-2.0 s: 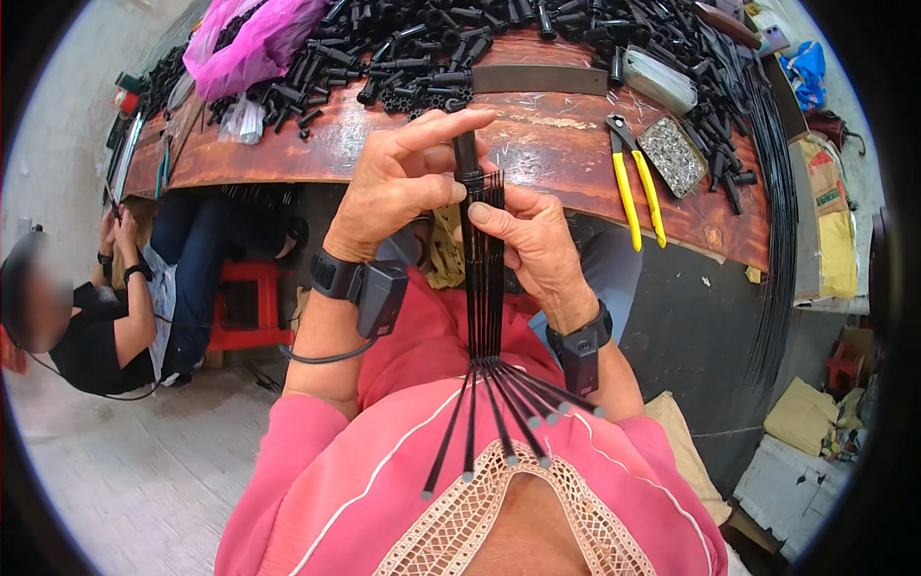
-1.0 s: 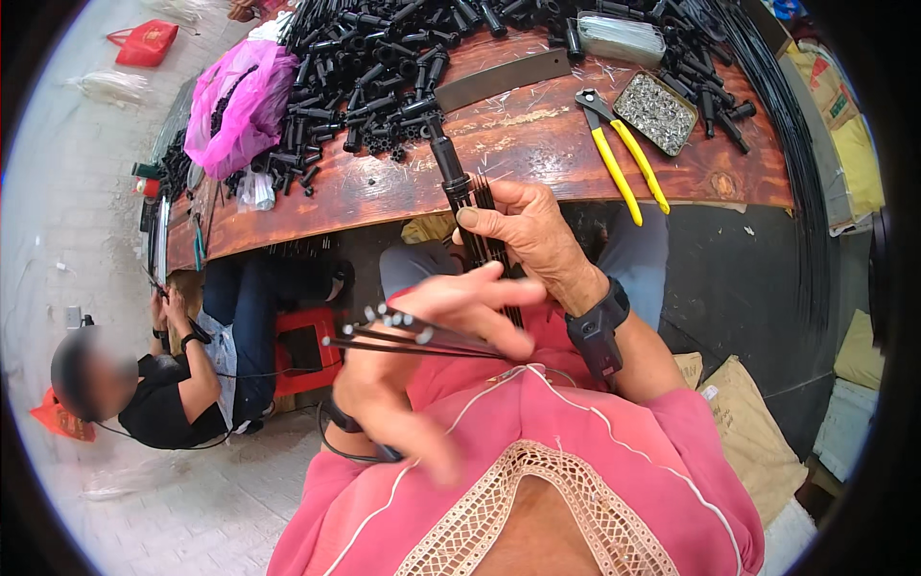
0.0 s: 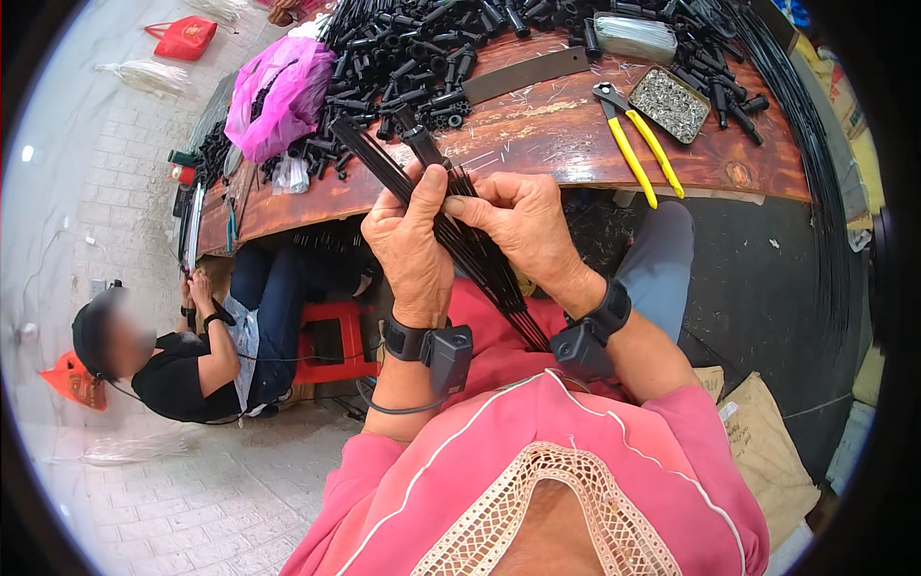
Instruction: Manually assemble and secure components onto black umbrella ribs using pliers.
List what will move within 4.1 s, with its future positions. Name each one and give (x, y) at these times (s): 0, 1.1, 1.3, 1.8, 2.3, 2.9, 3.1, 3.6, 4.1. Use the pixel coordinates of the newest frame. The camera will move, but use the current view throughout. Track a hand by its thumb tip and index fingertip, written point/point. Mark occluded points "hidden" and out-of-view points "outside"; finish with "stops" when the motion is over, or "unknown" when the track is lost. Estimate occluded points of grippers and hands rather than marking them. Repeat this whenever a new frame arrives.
black umbrella rib assembly: (463, 242) (450, 237) (454, 232) (441, 236) stops
left hand: (430, 170)/(432, 163) (405, 164)/(425, 165) (406, 159)/(429, 161) (395, 163)/(413, 156) (393, 168)/(421, 156) (399, 172)/(419, 166) (397, 170)/(414, 165) (398, 167)/(417, 161) (391, 175)/(417, 164)
right hand: (452, 204)/(466, 211) (441, 195)/(446, 210) (446, 188)/(447, 198) (426, 194)/(441, 213) (434, 188)/(441, 204) (432, 198)/(441, 207) (433, 193)/(442, 204) (432, 197)/(436, 203) (435, 196)/(436, 197)

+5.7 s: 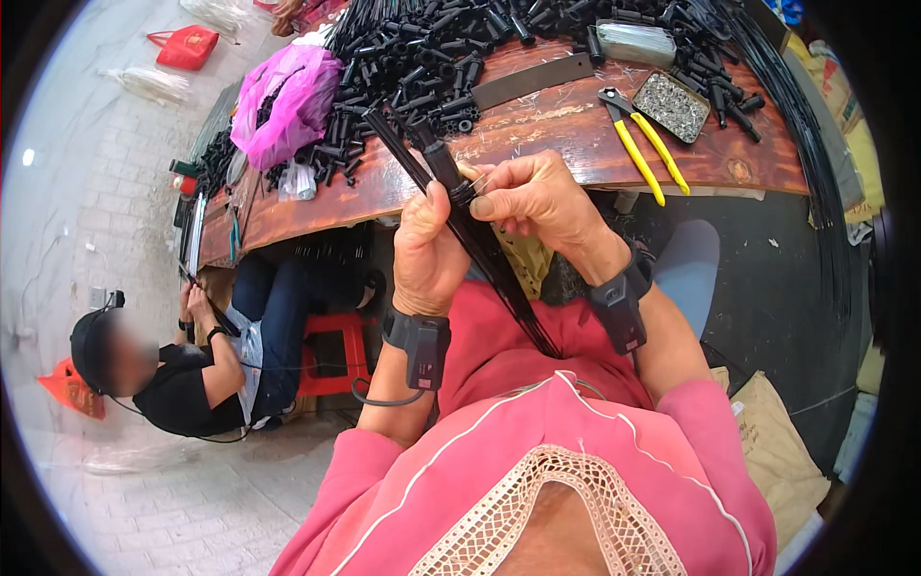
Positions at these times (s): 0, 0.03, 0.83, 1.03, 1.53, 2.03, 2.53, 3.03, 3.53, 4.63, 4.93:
black umbrella rib assembly: (476, 240) (477, 241) (477, 241) (474, 234) (465, 236) (461, 233) (460, 233) (461, 231) (459, 231) (461, 232) (469, 229)
left hand: (421, 181)/(471, 170) (421, 180)/(470, 169) (415, 205)/(493, 192) (415, 208)/(490, 193) (415, 207)/(476, 173) (417, 190)/(469, 158) (418, 190)/(470, 205) (422, 189)/(473, 204) (417, 184)/(464, 159) (408, 193)/(467, 175) (419, 198)/(477, 173)
right hand: (472, 209)/(483, 209) (472, 208)/(485, 210) (487, 246)/(496, 218) (484, 248)/(498, 215) (469, 237)/(470, 213) (475, 196)/(488, 194) (490, 197)/(495, 192) (478, 206)/(488, 209) (489, 205)/(485, 204) (465, 209)/(468, 197) (473, 213)/(467, 190)

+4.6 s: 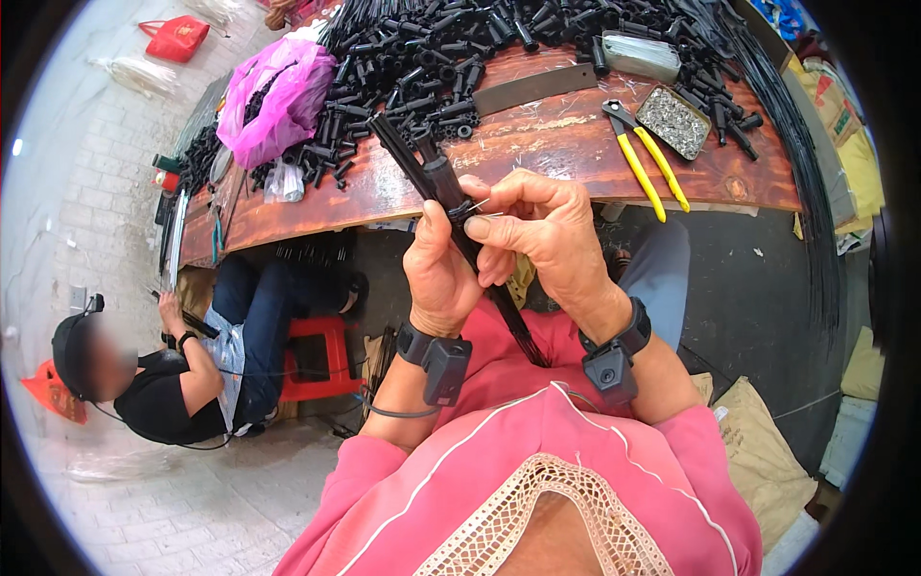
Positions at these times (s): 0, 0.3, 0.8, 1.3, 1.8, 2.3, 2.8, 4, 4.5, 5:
yellow-handled pliers: (642, 153) (642, 153) (640, 156) (619, 189) (553, 217) (575, 255) (578, 279) (570, 244) (570, 219) (548, 222)
left hand: (412, 201)/(473, 185) (424, 208)/(483, 183) (414, 196)/(480, 166) (388, 192)/(492, 174) (404, 185)/(504, 176) (496, 244)/(510, 179) (511, 283)/(524, 215) (515, 260)/(528, 217) (397, 197)/(529, 197) (376, 218)/(477, 162)
right hand: (473, 222)/(475, 209) (481, 225)/(475, 201) (653, 199)/(661, 160) (624, 246)/(615, 209) (602, 233)/(575, 170) (624, 326)/(587, 300) (608, 347)/(602, 333) (606, 269)/(605, 243) (616, 227)/(613, 202) (537, 265)/(547, 237)

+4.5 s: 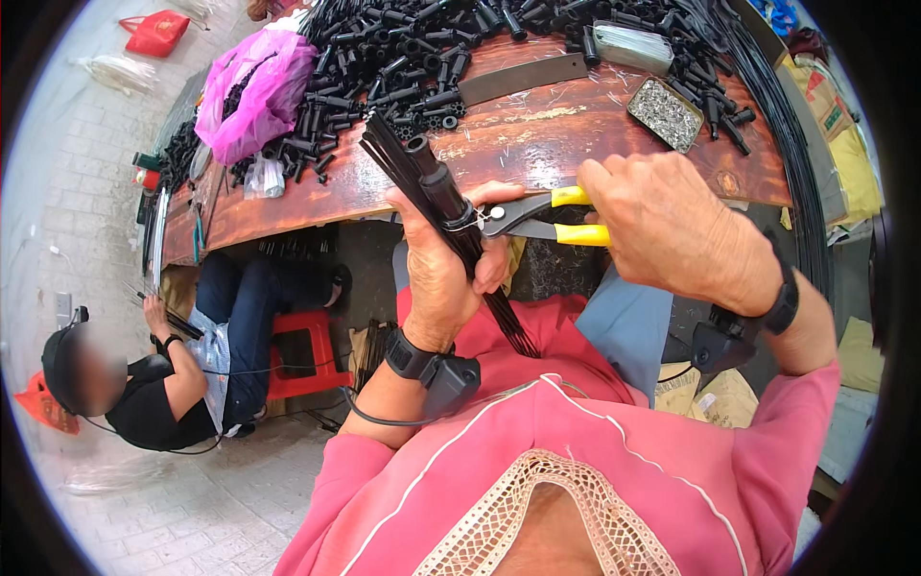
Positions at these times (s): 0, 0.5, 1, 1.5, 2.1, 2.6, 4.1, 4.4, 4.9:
black umbrella rib assembly: (465, 242) (446, 240) (443, 248) (442, 249) (438, 248) (434, 246) (457, 246) stops
yellow-handled pliers: (561, 216) (538, 218) (500, 168) (480, 161) (521, 199) (511, 210) (568, 255) (564, 221) (566, 209)
left hand: (380, 197)/(519, 193) (359, 219)/(464, 156) (365, 229)/(462, 188) (376, 229)/(469, 194) (391, 222)/(455, 163) (389, 208)/(444, 168) (500, 252)/(506, 202) (500, 246)/(499, 190) (505, 250)/(505, 185)
right hand: (608, 224)/(606, 199) (526, 262)/(537, 233) (448, 236)/(451, 192) (447, 232)/(461, 211) (574, 209)/(544, 145) (548, 213)/(540, 159) (603, 326)/(556, 274) (600, 254)/(579, 218) (598, 254)/(581, 203)

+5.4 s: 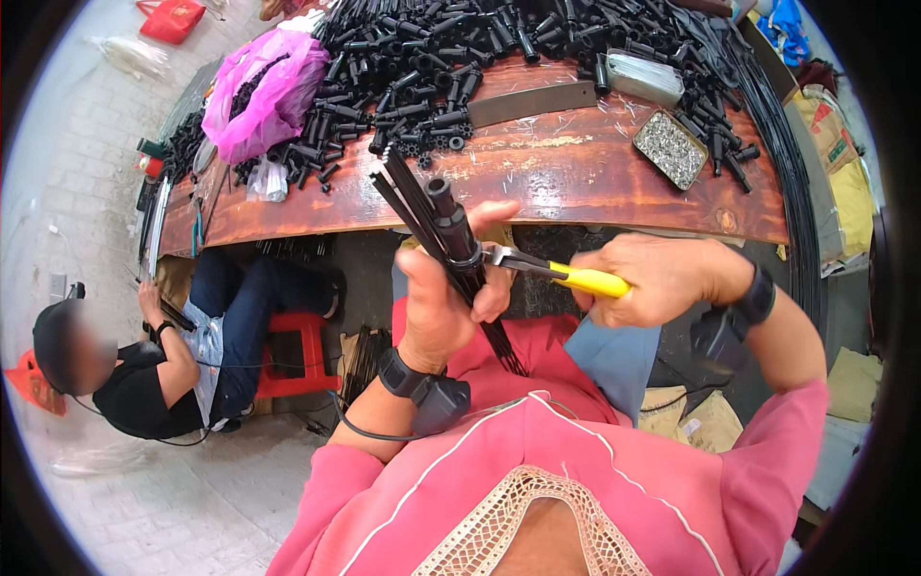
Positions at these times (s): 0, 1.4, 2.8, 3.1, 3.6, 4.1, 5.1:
black umbrella rib assembly: (466, 274) (445, 243) (467, 248) (468, 248) (471, 245) (470, 256) (456, 267)
yellow-handled pliers: (561, 274) (652, 152) (641, 117) (652, 109) (659, 106) (680, 120) (525, 167)
left hand: (421, 247)/(510, 203) (371, 212)/(461, 181) (414, 202)/(473, 197) (413, 202)/(475, 196) (415, 204)/(477, 198) (421, 205)/(477, 194) (380, 210)/(478, 184)
right hand: (605, 334)/(590, 309) (655, 180)/(664, 162) (664, 131)/(663, 128) (671, 141)/(664, 127) (673, 136)/(666, 125) (637, 165)/(630, 137) (478, 218)/(472, 197)

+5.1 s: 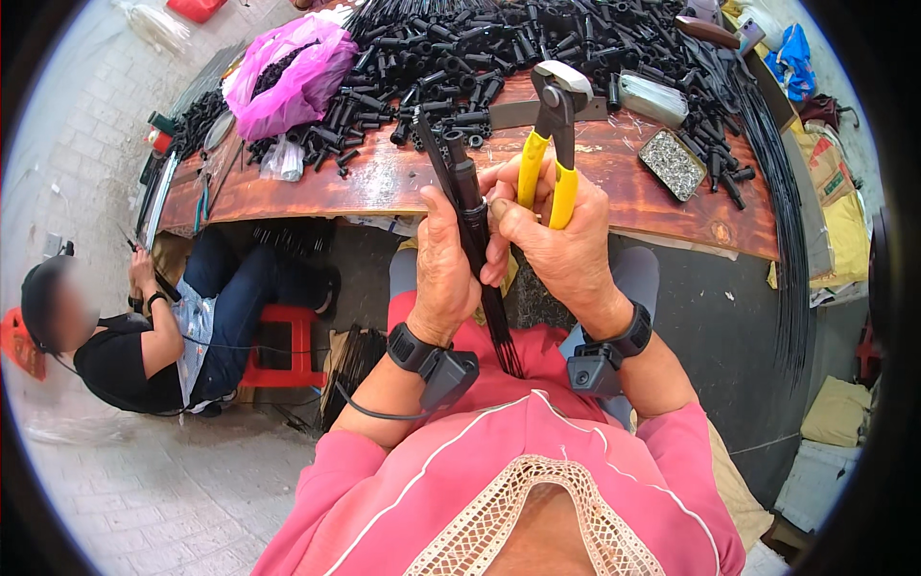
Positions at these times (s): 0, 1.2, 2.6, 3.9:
black umbrella rib assembly: (476, 248) (460, 251) (459, 251) (296, 255)
yellow-handled pliers: (550, 158) (544, 221) (554, 236) (615, 170)
left hand: (410, 186)/(501, 176) (387, 185)/(505, 186) (387, 189)/(506, 191) (176, 148)/(208, 113)
right hand: (502, 202)/(499, 182) (597, 237)/(573, 178) (591, 250)/(594, 231) (520, 386)/(517, 384)

